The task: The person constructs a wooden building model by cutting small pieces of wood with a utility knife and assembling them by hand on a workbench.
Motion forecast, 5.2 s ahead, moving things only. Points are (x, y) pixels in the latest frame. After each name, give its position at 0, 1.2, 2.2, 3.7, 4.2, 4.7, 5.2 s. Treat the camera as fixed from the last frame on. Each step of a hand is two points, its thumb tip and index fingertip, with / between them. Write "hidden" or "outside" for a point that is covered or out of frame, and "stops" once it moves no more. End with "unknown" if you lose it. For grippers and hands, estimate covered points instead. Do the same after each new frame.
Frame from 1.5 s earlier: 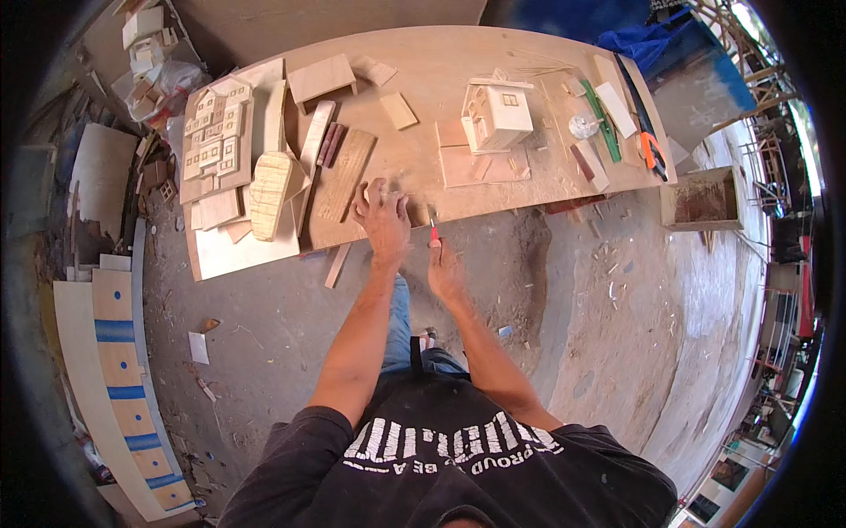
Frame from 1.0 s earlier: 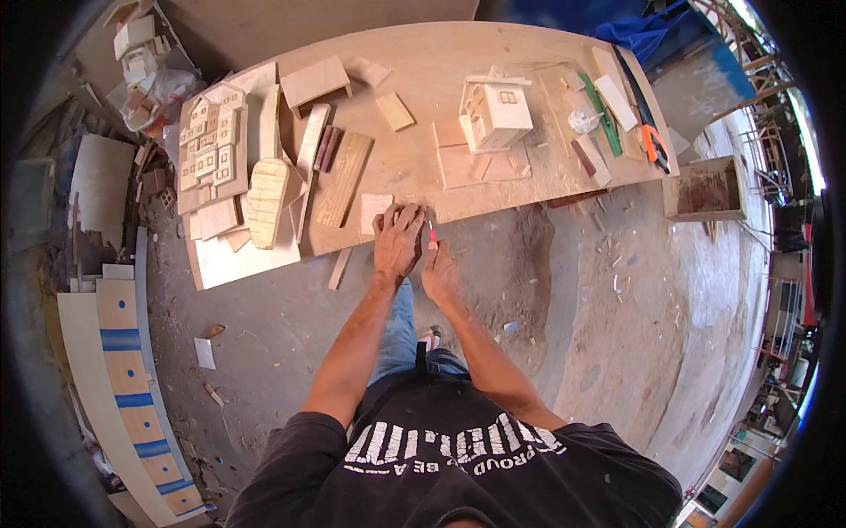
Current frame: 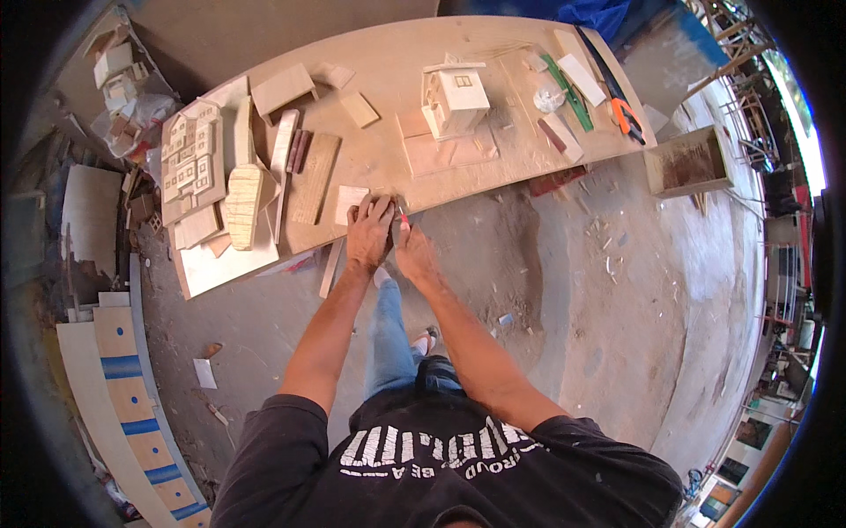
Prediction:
left hand: (392, 224)/(390, 202) (396, 224)/(396, 205) (391, 219)/(392, 207) (388, 227)/(391, 217) (382, 213)/(382, 201) (386, 209)/(387, 206) (386, 207)/(387, 203)
right hand: (402, 224)/(408, 233) (409, 213)/(410, 243) (404, 230)/(406, 245) (401, 227)/(406, 252) (402, 211)/(403, 234) (406, 226)/(407, 238) (410, 224)/(410, 235)

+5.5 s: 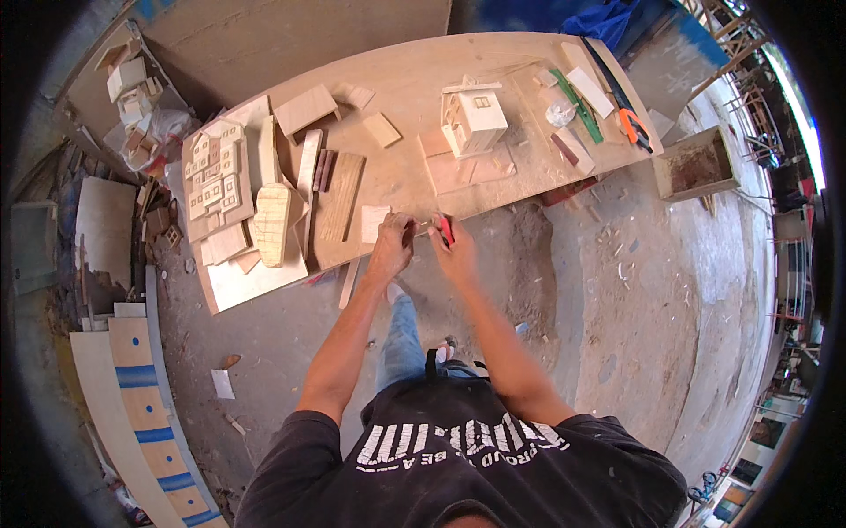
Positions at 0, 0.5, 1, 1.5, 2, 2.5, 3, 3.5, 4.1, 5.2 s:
red utility knife: (446, 231) (415, 235) (420, 242) (413, 256) (447, 248) (450, 268) (443, 276) (456, 286) (446, 283) (431, 246)
small thin wooden strip: (422, 231) hidden hidden hidden (412, 237) (405, 228) hidden hidden hidden (411, 236)
left hand: (412, 230)/(413, 224) (401, 243)/(404, 230) (404, 245)/(407, 236) (405, 256)/(403, 250) (405, 233)/(403, 234) (401, 233)/(399, 231) (432, 270)/(445, 257) (442, 274)/(453, 267) (440, 274)/(450, 272) (402, 253)/(402, 228)
right hand: (432, 228)/(438, 221) (417, 244)/(423, 228) (423, 249)/(425, 239) (417, 259)/(420, 248) (446, 245)/(437, 248) (445, 272)/(444, 267) (446, 302)/(449, 288) (458, 319)/(457, 302) (453, 308)/(461, 294) (429, 256)/(435, 246)

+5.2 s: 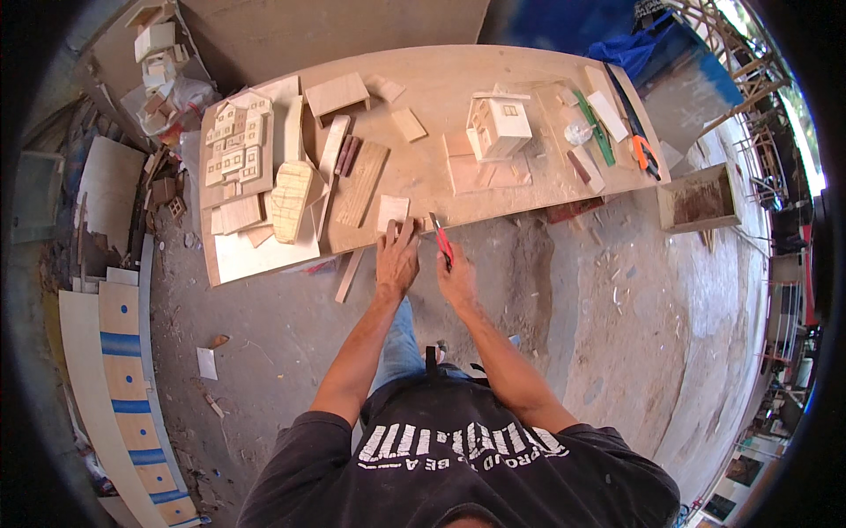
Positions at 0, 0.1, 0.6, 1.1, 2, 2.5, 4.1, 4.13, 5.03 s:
left hand: (414, 248)/(417, 224) (414, 248)/(417, 225) (413, 248)/(417, 223) (414, 247)/(417, 221) (415, 244)/(414, 221) (419, 244)/(420, 220) (430, 232)/(435, 221) stops

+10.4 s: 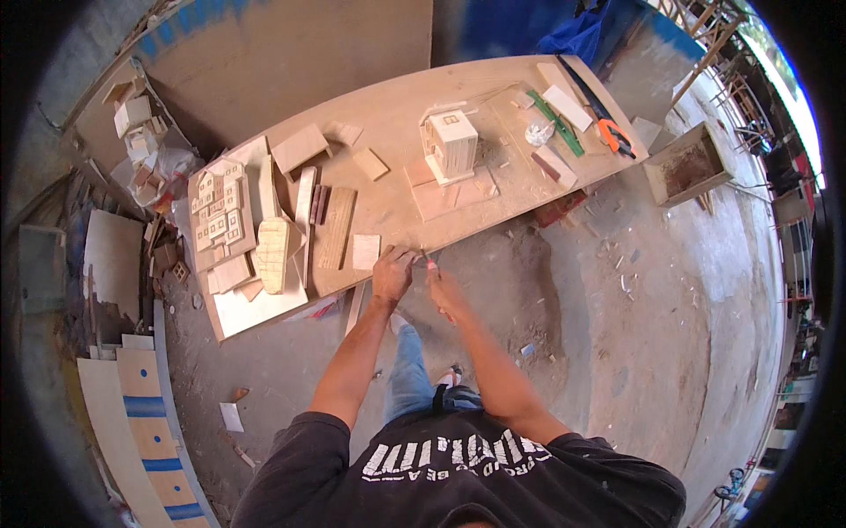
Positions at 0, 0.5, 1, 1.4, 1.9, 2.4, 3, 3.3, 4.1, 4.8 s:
red utility knife: (432, 268) (430, 257) (427, 280) (449, 306) (419, 213) (437, 231) (426, 230) (404, 233) (420, 230) (392, 241)
small thin wooden strip: (419, 257) (414, 253) (420, 291) (426, 330) (373, 271) hidden hidden hidden hidden hidden
left hand: (415, 258)/(417, 255) (406, 263)/(414, 256) (414, 283)/(418, 276) (418, 331)/(418, 332) (374, 267)/(380, 261) (391, 240)/(393, 235) (384, 241)/(385, 235) (376, 246)/(375, 239) (390, 250)/(391, 244) (363, 252)/(363, 246)
right hand: (431, 266)/(435, 274) (426, 258)/(429, 249) (429, 284)/(432, 276) (433, 326)/(437, 329) (417, 221)/(423, 222) (431, 236)/(435, 237) (426, 236)/(430, 234) (407, 236)/(407, 231) (414, 241)/(421, 241) (409, 247)/(409, 238)

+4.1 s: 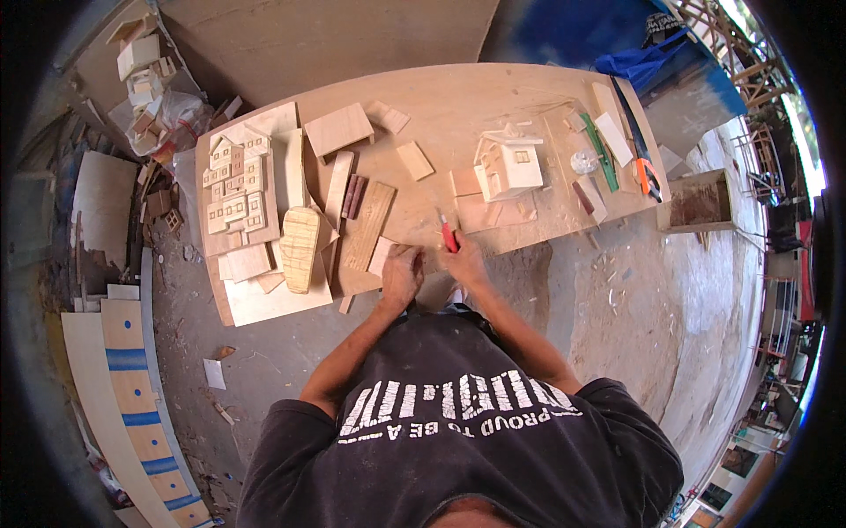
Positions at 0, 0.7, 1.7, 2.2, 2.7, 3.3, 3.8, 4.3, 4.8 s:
red utility knife: (448, 236) (417, 242) (506, 273) (521, 254) (545, 256) (560, 262) (553, 258) (540, 184) (536, 188)
small thin wooden strip: hidden hidden hidden (491, 255) (511, 256) (534, 258) (529, 254) (502, 244) (503, 251)
left hand: (418, 255)/(420, 249) (390, 254)/(391, 247) (432, 240)/(434, 235) (484, 260)/(488, 258) (522, 262)/(524, 262) (533, 262)/(527, 251) (525, 259)/(520, 250) (505, 244)/(501, 241) (505, 252)/(500, 250)
right hand: (442, 247)/(447, 247) (434, 250)/(436, 241) (495, 273)/(498, 277) (503, 260)/(501, 263) (530, 259)/(530, 263) (543, 270)/(544, 260) (537, 264)/(536, 254) (536, 198)/(537, 179) (530, 201)/(532, 183)

